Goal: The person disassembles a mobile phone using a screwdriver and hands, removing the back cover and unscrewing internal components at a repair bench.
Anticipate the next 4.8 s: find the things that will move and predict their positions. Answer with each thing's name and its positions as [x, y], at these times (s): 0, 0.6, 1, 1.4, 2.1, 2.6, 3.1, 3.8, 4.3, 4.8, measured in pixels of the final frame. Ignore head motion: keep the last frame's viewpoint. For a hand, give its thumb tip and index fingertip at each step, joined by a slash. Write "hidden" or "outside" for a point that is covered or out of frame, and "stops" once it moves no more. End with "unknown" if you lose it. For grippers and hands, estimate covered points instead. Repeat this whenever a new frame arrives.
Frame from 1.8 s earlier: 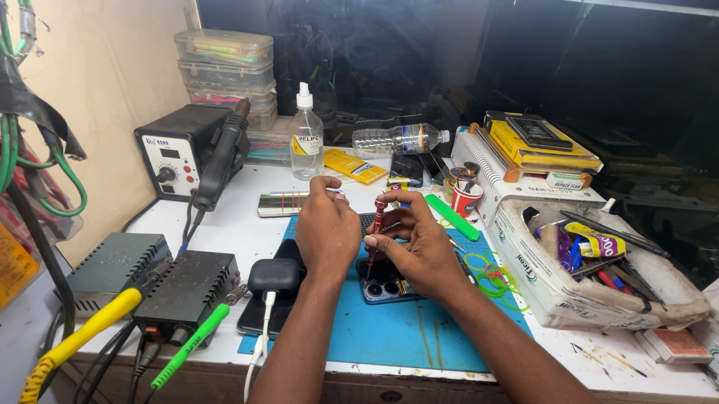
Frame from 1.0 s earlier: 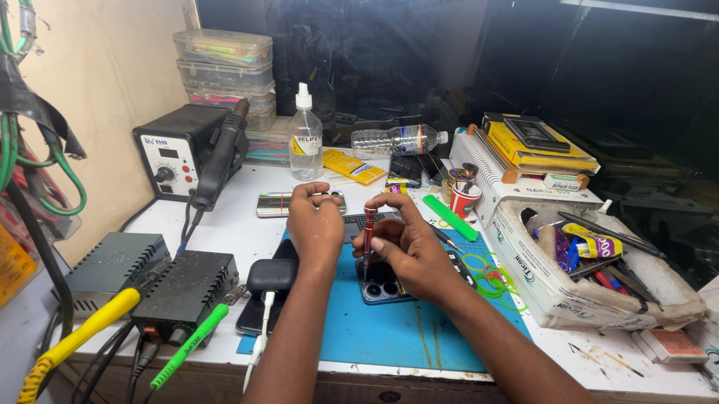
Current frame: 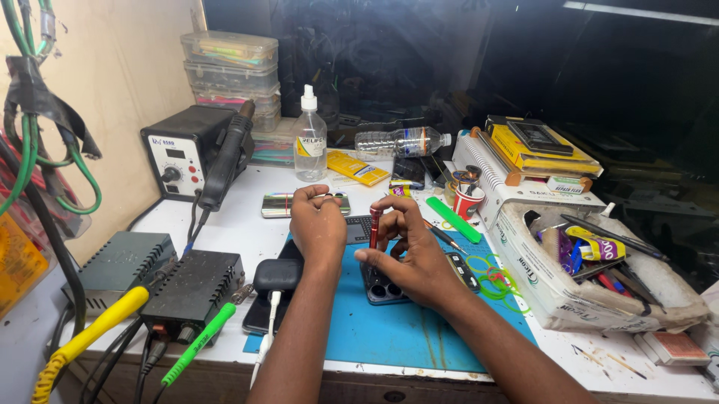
red precision screwdriver: [374, 236] [379, 236] [378, 237] [378, 238] [383, 238] [380, 237] [385, 239] [374, 242] [383, 233] [393, 229]
left hand: [328, 203]/[325, 190] [326, 205]/[324, 196] [330, 209]/[327, 198] [332, 211]/[327, 198] [339, 202]/[330, 199] stops
right hand: [363, 258]/[373, 208] [377, 242]/[387, 207] [378, 237]/[387, 204] [381, 242]/[384, 203] [372, 251]/[390, 209] [377, 246]/[385, 206] [375, 262]/[392, 213] [376, 261]/[381, 210] [378, 251]/[394, 205] [385, 241]/[407, 204]

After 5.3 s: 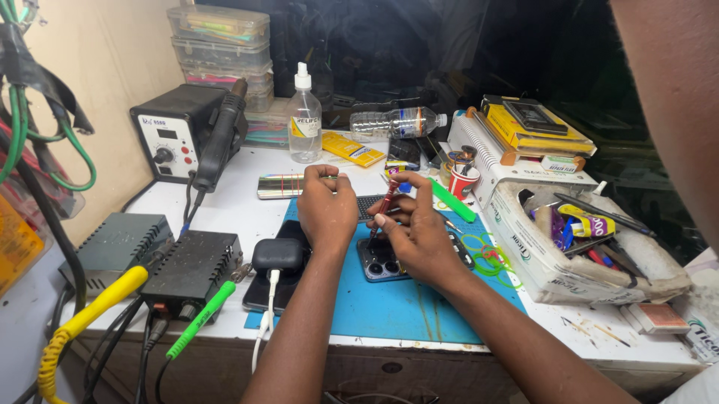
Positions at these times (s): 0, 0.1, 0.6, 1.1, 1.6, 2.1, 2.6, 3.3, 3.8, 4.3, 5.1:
red precision screwdriver: [383, 208] [376, 206] [369, 207] [375, 204] [372, 202] [375, 202] [377, 201] [383, 198] [390, 192] [417, 218] [404, 229]
right hand: [378, 220]/[394, 180] [370, 220]/[385, 178] [371, 210]/[375, 176] [370, 208]/[378, 177] [375, 206]/[375, 174] [370, 211]/[377, 175] [377, 204]/[380, 172] [379, 206]/[395, 169] [384, 197]/[401, 163] [410, 230]/[430, 189] [397, 242]/[409, 201]

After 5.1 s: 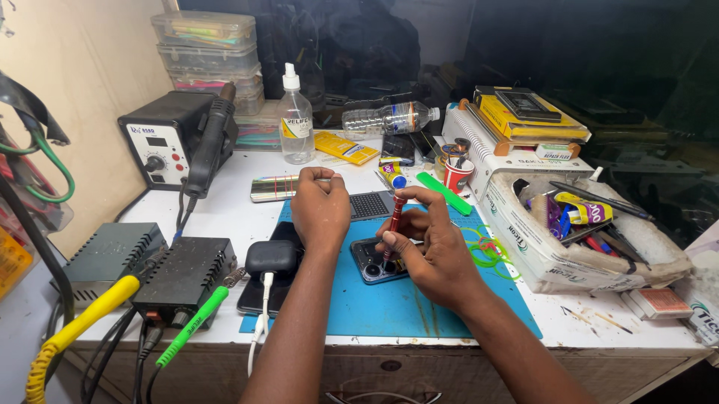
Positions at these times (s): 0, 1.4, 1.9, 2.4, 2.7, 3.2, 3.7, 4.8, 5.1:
red precision screwdriver: [394, 224] [386, 227] [380, 225] [386, 231] [381, 228] [388, 228] [387, 227] [446, 191] [440, 189]
right hand: [389, 238]/[398, 195] [387, 240]/[387, 196] [383, 244]/[382, 198] [376, 245]/[386, 199] [389, 236]/[383, 198] [381, 243]/[390, 199] [396, 233]/[391, 193] [435, 203]/[459, 163] [405, 219]/[436, 201]

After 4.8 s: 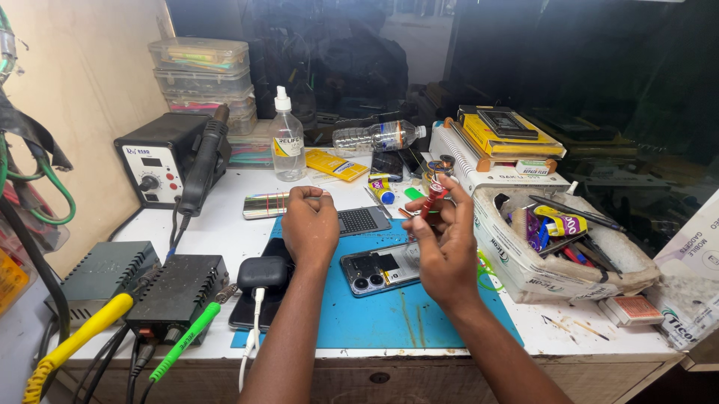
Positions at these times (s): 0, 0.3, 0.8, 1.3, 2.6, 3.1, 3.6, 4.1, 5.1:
red precision screwdriver: [427, 206] [423, 205] [404, 230] [400, 167] [375, 175] [367, 184] [388, 158] [370, 187] [374, 183]
blue phone with back cover off: [392, 267] [392, 267] [394, 261] [371, 191] [361, 194] stops
left hand: [325, 196]/[319, 197] [327, 197]/[320, 196] [322, 192]/[315, 192] [300, 167]/[346, 190] [362, 228]/[329, 204] [362, 230]/[337, 221] [363, 229]/[327, 203] [362, 230]/[326, 207] [365, 225]/[328, 199]
right hand: [417, 218]/[439, 180] [391, 233]/[420, 215] [415, 289]/[406, 242] [370, 209]/[397, 184] [378, 190]/[372, 163] [379, 195]/[371, 175] [394, 173]/[404, 138] [381, 184]/[380, 185] [384, 189]/[385, 184]

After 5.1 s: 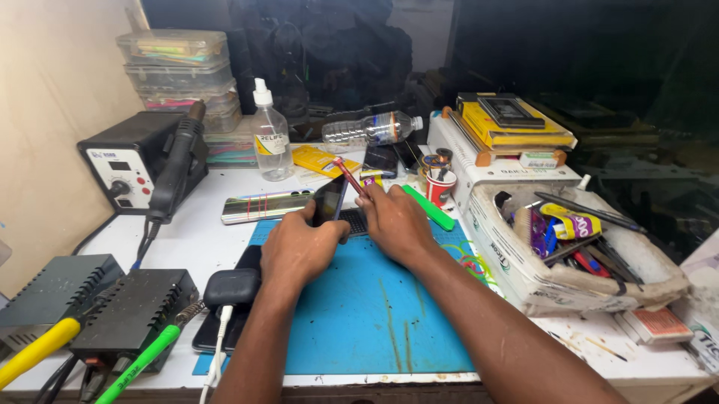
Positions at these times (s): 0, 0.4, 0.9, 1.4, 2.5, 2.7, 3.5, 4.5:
red precision screwdriver: [356, 185] [376, 164] [391, 159] [372, 178] [364, 176] [374, 172] [380, 183] [397, 172]
blue phone with back cover off: [328, 204] [331, 198] [322, 193] [332, 202] [339, 199] [328, 193] [312, 194] [352, 215]
left hand: [344, 234]/[306, 205] [340, 229]/[312, 201] [324, 211]/[347, 205] [329, 214]/[354, 204] [352, 218]/[363, 212] [344, 210]/[347, 212] [271, 164]/[336, 167] [350, 187]/[372, 215]
right hand: [367, 193]/[369, 186] [375, 179]/[381, 179] [381, 159]/[377, 166] [354, 178]/[353, 169] [352, 193]/[363, 186] [360, 184]/[371, 177] [368, 189]/[379, 193] [377, 168]/[378, 164]

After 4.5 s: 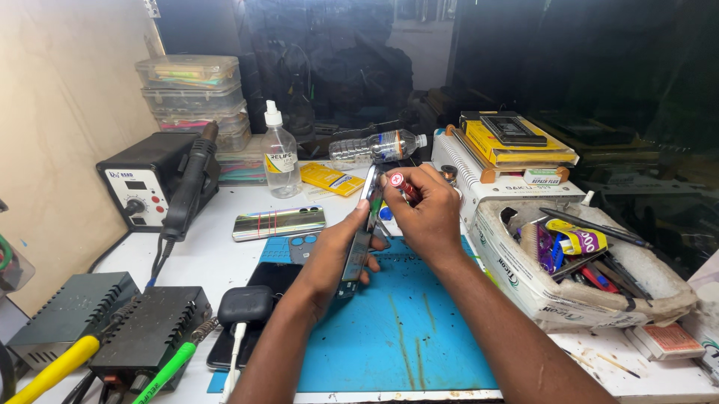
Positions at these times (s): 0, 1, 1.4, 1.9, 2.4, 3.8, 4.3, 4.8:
red precision screwdriver: [406, 187] [375, 215] [397, 189] [399, 185] [396, 174] [391, 197] [380, 198] [404, 191]
blue phone with back cover off: [362, 230] [318, 212] [351, 225] [360, 229] [336, 217] [354, 233] [351, 240] [351, 233]
left hand: [361, 203]/[381, 229] [295, 185]/[334, 197] [337, 193]/[370, 212] [353, 200]/[377, 226] [324, 191]/[347, 202] [361, 200]/[377, 231] [362, 208]/[369, 239] [352, 197]/[370, 225]
right hand: [386, 184]/[387, 179] [368, 223]/[373, 218] [373, 187]/[375, 178] [381, 186]/[384, 179] [379, 189]/[389, 183] [379, 196]/[378, 182] [369, 208]/[378, 190] [382, 187]/[383, 179]

